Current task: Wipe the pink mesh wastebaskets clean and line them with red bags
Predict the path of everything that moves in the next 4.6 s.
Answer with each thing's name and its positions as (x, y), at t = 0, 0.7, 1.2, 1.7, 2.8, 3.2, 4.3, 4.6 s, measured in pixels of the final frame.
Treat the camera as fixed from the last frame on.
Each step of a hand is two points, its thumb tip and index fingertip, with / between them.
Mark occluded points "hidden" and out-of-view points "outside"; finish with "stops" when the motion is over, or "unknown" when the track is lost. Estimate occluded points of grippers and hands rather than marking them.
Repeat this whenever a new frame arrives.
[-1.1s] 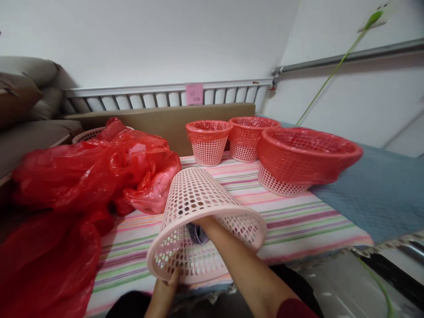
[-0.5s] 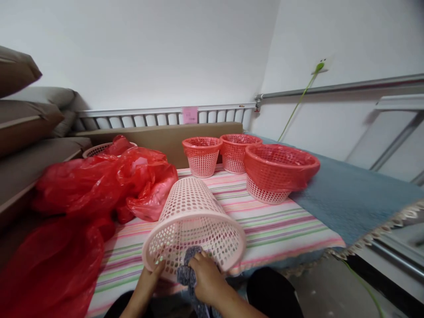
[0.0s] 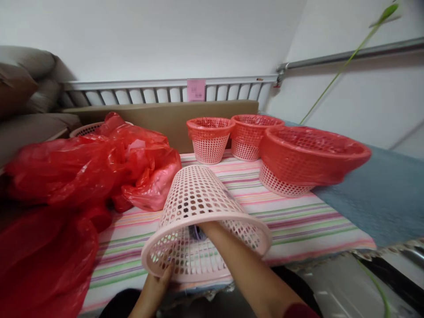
blue-gray cleaning cloth: (193, 276) (194, 276) (190, 241) (193, 231) (194, 242) (195, 247) (195, 222) (195, 228)
left hand: (174, 260)/(173, 246) (173, 257)/(174, 245) (168, 256)/(169, 242) (170, 257)/(169, 244) (179, 261)/(178, 248) (183, 260)/(177, 248) (174, 254)/(172, 241) (175, 255)/(172, 242)

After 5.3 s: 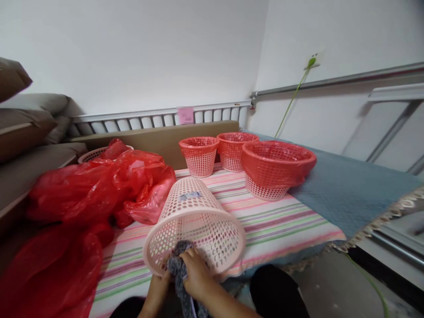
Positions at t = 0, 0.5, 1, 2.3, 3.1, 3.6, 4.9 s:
blue-gray cleaning cloth: (180, 273) (188, 230) (185, 273) (189, 258) (187, 249) (189, 238) (188, 236)
right hand: (191, 276)/(180, 259) (180, 215)/(177, 202) (192, 267)/(183, 255) (192, 252)/(186, 242) (186, 239)/(180, 227) (183, 224)/(180, 215) (182, 221)/(179, 211)

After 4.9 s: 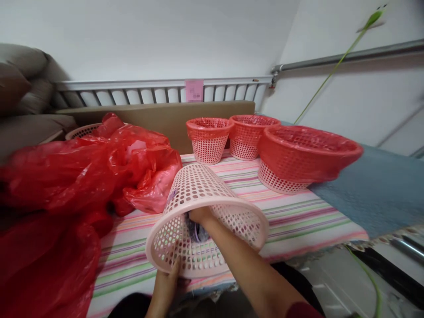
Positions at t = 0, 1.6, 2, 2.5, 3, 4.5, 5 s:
blue-gray cleaning cloth: (195, 229) (192, 229) (188, 270) (188, 263) (194, 222) (197, 224) (196, 284)
right hand: (189, 212)/(185, 201) (186, 214)/(183, 203) (201, 281)/(191, 265) (198, 263)/(188, 241) (187, 199)/(184, 193) (188, 203)/(189, 196) (211, 296)/(198, 276)

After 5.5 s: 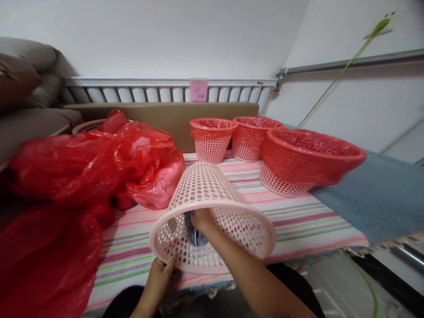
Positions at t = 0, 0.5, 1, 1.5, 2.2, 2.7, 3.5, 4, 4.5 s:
blue-gray cleaning cloth: (193, 230) (192, 248) (192, 276) (192, 275) (191, 273) (198, 256) (196, 272) (190, 253) (196, 218)
left hand: (179, 251)/(181, 254) (180, 251)/(182, 252) (172, 246)/(172, 240) (175, 249)/(177, 257) (173, 245)/(172, 239) (188, 256)/(182, 242) (186, 253)/(182, 244) (178, 251)/(177, 238) (179, 251)/(177, 239)
right hand: (193, 215)/(189, 202) (197, 241)/(191, 229) (198, 267)/(190, 250) unknown

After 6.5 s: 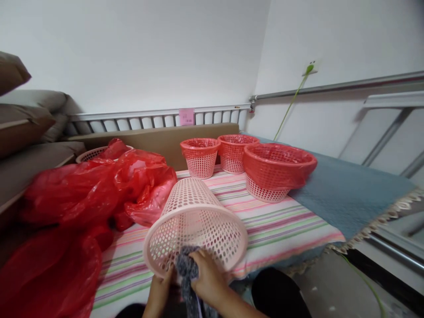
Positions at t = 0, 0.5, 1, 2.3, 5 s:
blue-gray cleaning cloth: (189, 276) (191, 236) (186, 268) (187, 244) (211, 252)
right hand: (197, 284)/(186, 265) (183, 220)/(179, 213) (191, 261)/(183, 249) (185, 234)/(181, 223) unknown

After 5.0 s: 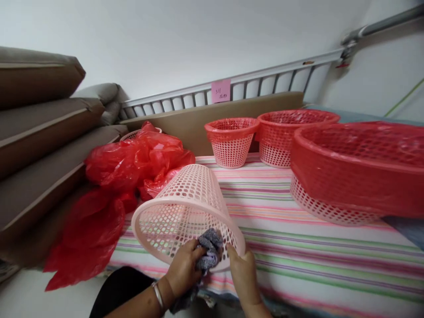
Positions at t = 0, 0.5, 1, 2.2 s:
blue-gray cleaning cloth: (208, 250) (202, 235) (197, 223) (195, 216)

